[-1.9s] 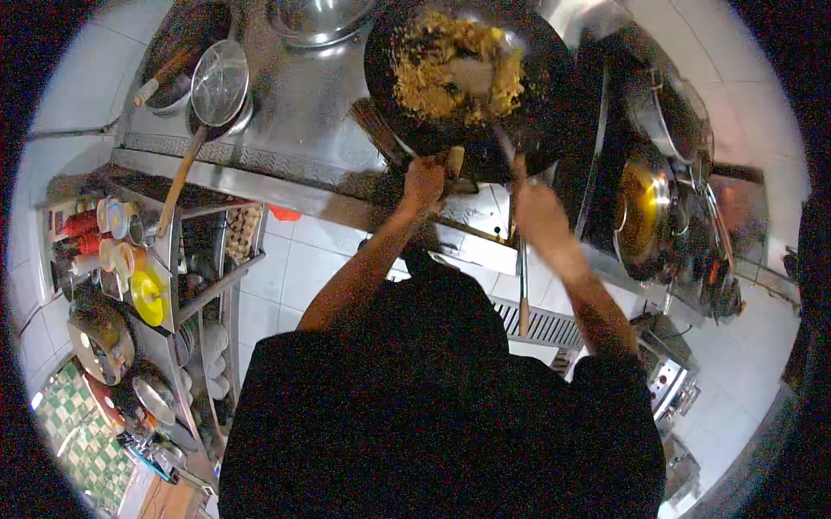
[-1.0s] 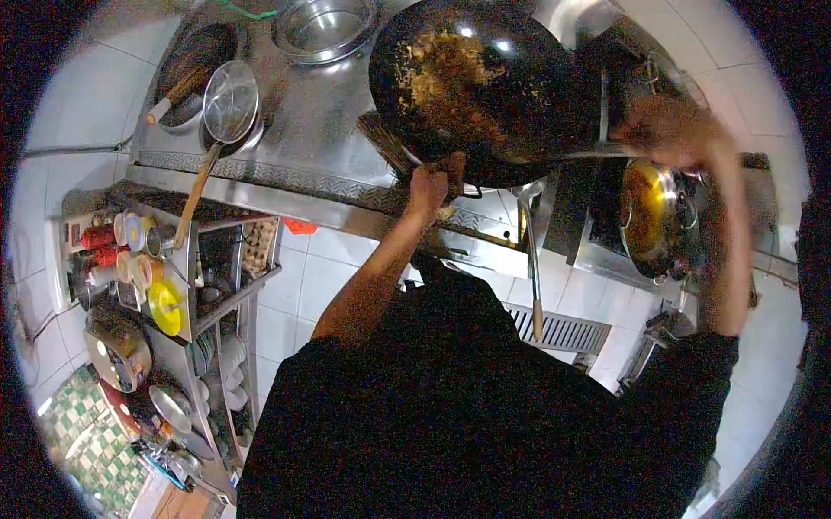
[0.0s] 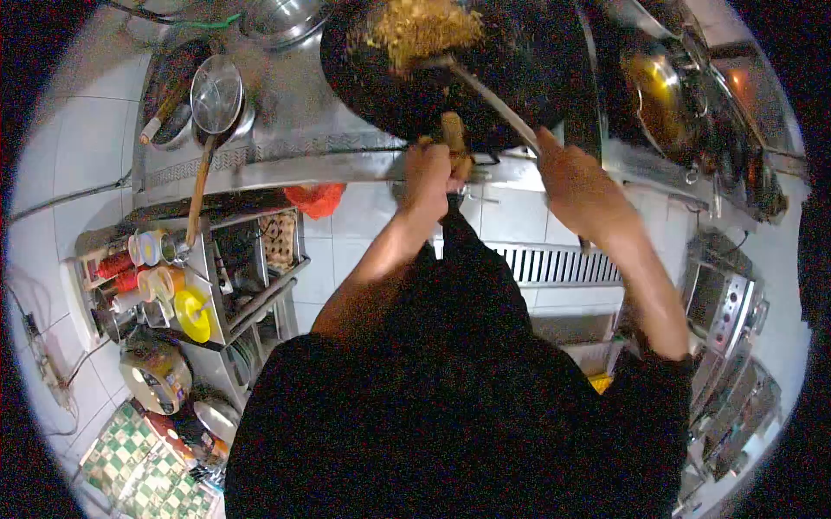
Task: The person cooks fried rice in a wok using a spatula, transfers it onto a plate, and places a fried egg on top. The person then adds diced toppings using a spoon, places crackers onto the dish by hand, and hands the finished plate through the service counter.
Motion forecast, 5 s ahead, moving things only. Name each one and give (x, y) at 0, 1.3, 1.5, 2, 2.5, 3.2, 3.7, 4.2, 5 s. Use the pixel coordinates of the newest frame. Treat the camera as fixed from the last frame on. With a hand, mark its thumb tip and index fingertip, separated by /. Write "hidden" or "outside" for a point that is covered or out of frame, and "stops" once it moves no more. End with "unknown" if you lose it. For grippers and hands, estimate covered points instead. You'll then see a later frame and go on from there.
large black wok: (448, 54) (450, 61) (451, 59) (442, 13) (447, 15) (443, 10) (451, 15) (456, 26) (427, 64)
long metal spatula: (500, 106) (487, 102) (511, 109) (492, 37) (490, 11) (487, 52) (493, 33) (497, 78) (526, 104)
folded brown pot holder: (452, 143) (452, 153) (452, 172) (454, 92) (454, 92) (454, 92) (456, 91) (466, 91) (439, 160)
fried rice: (422, 29) (443, 45) (443, 25) outside outside outside (456, 1) (460, 14) (419, 66)
left hand: (445, 139)/(457, 146) (446, 159)/(455, 158) (441, 162)/(448, 164) (454, 89)/(457, 89) (457, 94)/(463, 100) (446, 92)/(452, 86) (453, 87)/(458, 91) (468, 88)/(470, 95) (432, 146)/(432, 153)
right hand: (542, 155)/(541, 131) (529, 168)/(534, 151) (544, 153)/(538, 175) (527, 74)/(521, 41) (568, 26)/(560, 21) (527, 83)/(523, 70) (534, 64)/(522, 38) (501, 212)/(502, 204) (550, 152)/(547, 116)

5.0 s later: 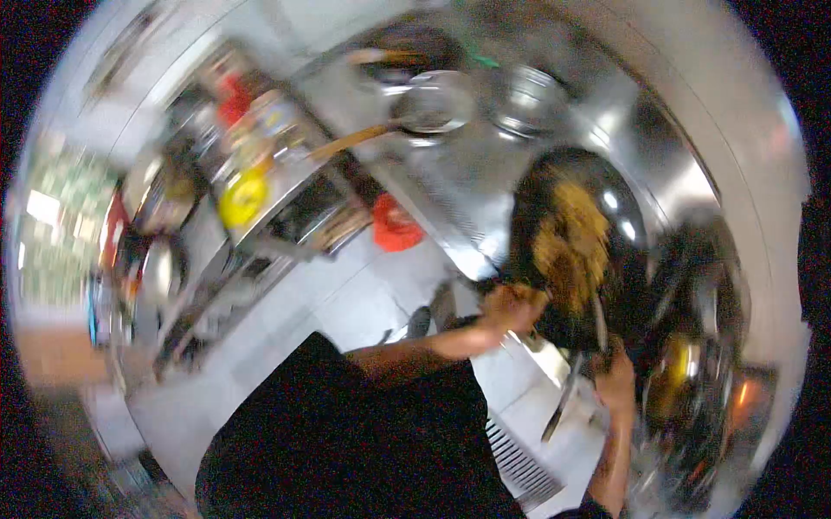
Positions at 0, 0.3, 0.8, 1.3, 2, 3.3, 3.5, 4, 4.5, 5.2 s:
large black wok: (576, 247) (499, 304) (365, 426) (289, 492) (277, 517) outside (346, 518) (367, 518) outside outside
long metal spatula: (599, 318) (616, 373) (509, 442) (381, 458) (296, 415) (303, 485) (297, 503) (304, 511) (299, 515) (366, 490)
folded brown pot holder: (526, 305) (463, 360) (382, 477) outside outside outside outside outside outside outside
fried rice: (571, 243) (517, 255) (387, 317) (295, 394) (260, 435) (301, 518) (331, 470) outside stops
left hand: (531, 294)/(526, 296) (466, 359)/(463, 359) (382, 482)/(385, 468) outside outside outside outside outside outside outside
right hand: (593, 356)/(608, 336) (641, 412)/(634, 389) outside outside outside/(261, 507) outside outside outside outside outside

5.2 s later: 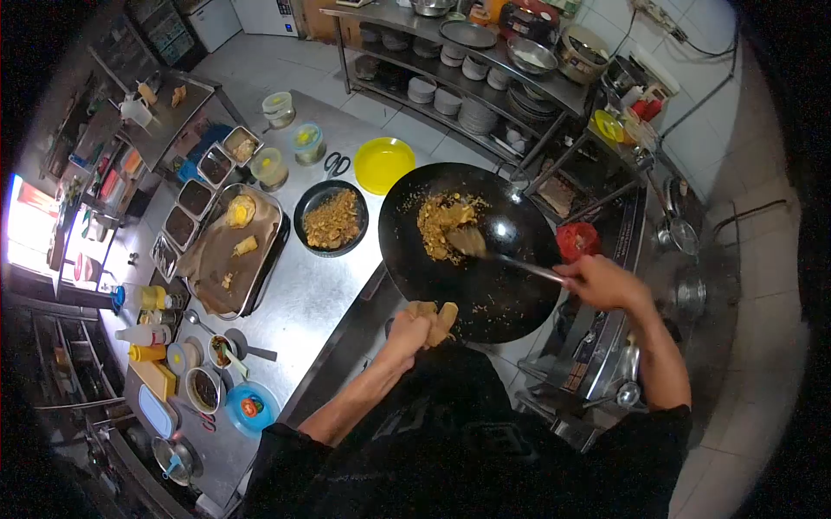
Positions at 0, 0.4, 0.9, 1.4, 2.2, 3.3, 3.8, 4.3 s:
large black wok: (470, 252) (474, 257) (476, 258) (472, 248) (486, 264) (472, 258) (464, 257) (461, 256)
long metal spatula: (522, 265) (541, 281) (514, 231) (523, 224) (429, 186) (488, 288) (495, 278) (531, 255)
folded brown pot holder: (435, 320) (439, 325) (433, 333) (449, 315) (461, 327) (440, 322) (433, 320) (429, 325)
left hand: (433, 317)/(438, 316) (438, 319)/(446, 315) (448, 323)/(455, 317) (444, 310)/(446, 314) (447, 327)/(441, 325) (442, 316)/(449, 320) (439, 314)/(445, 318) (433, 318)/(434, 314)
right hand: (575, 289)/(567, 279) (592, 296)/(584, 283) (577, 256)/(568, 240) (601, 238)/(586, 223) (502, 220)/(488, 194) (550, 299)/(536, 291) (542, 304)/(537, 296) (586, 282)/(580, 266)

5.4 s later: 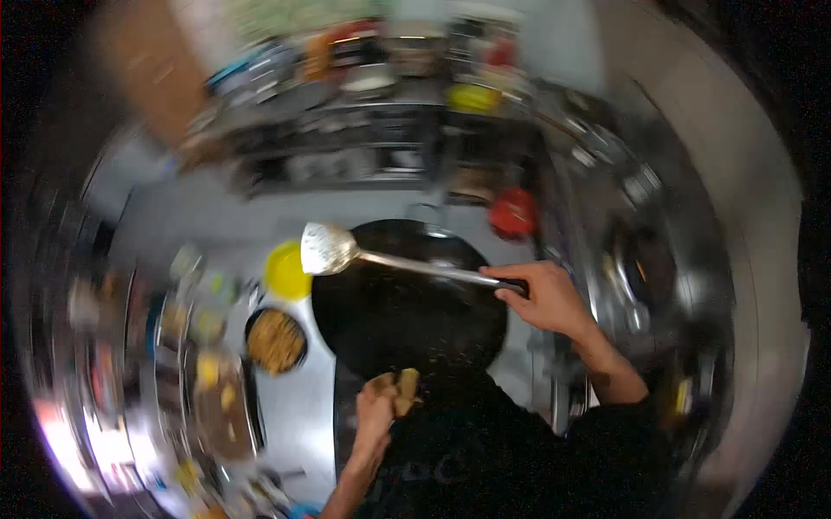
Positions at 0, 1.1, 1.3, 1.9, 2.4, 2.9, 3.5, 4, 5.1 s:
large black wok: (409, 301) (650, 268) (655, 268) (661, 274) stops
long metal spatula: (413, 266) (652, 282) stops
folded brown pot holder: (401, 389) (630, 259) (637, 262) (636, 272) stops
long steel ladle: hidden (606, 356) (606, 356) (606, 356) (606, 356) (606, 356) (606, 356) (614, 333) (648, 186)
left hand: (402, 387)/(406, 378) (643, 245)/(642, 248) (649, 250)/(644, 252) (573, 222)/(570, 225) (551, 232)/(553, 236) (529, 200)/(523, 205) (569, 128)/(569, 130) (649, 159)/(652, 168) (638, 44)/(642, 45)
right hand: (507, 295)/(494, 271) (667, 290)/(669, 292) (664, 292)/(666, 293) (571, 265)/(564, 267) (566, 276)/(567, 273) (554, 237)/(550, 236) (600, 323)/(628, 334) (602, 331)/(600, 339) (645, 181)/(648, 183)

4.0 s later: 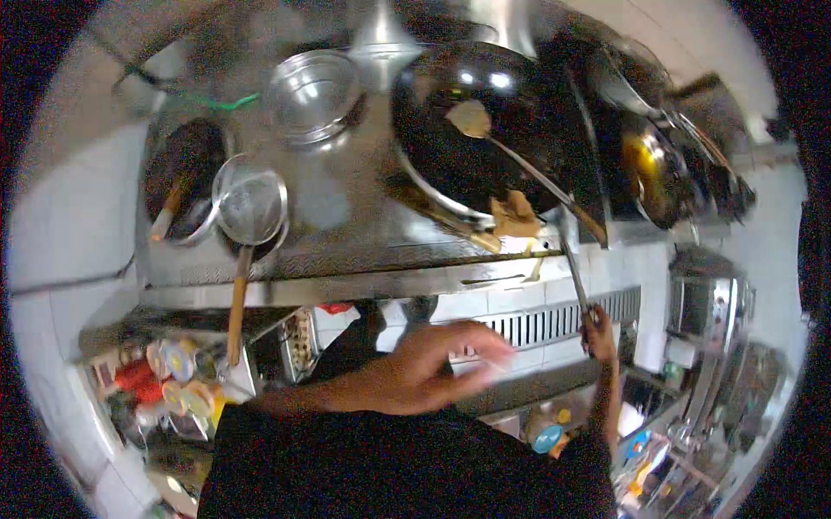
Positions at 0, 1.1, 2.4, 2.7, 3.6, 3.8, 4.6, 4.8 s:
long steel ladle: (575, 272) (316, 109) (483, 89) (528, 101) (303, 115) (299, 113) (465, 126) (498, 157)
right hand: (585, 317)/(587, 313) (325, 127)/(330, 120) (539, 102)/(537, 114) (552, 147)/(556, 139) (325, 127)/(332, 128) (329, 113)/(327, 122) (529, 164)/(521, 166) (534, 207)/(536, 192)

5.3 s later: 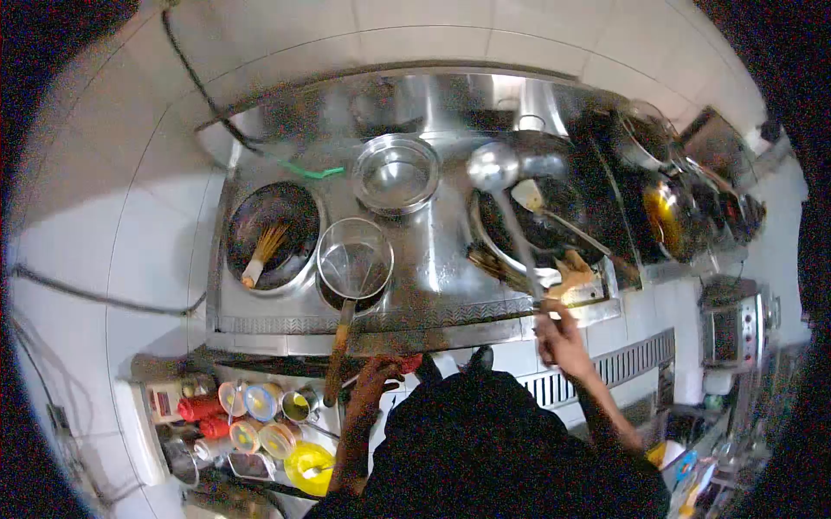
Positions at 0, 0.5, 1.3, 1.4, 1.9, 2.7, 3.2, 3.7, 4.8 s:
long steel ladle: (517, 237) (474, 272) (553, 416) (553, 416) hidden hidden hidden hidden hidden
left hand: (392, 368)/(399, 363) (410, 381)/(413, 372) (550, 474)/(548, 472) (558, 489)/(554, 487) (626, 495)/(620, 494) (627, 507)/(627, 504) (634, 514)/(634, 509) outside outside
right hand: (537, 320)/(539, 306) (461, 323)/(467, 317) outside/(578, 516) outside outside outside/(609, 517) outside outside outside

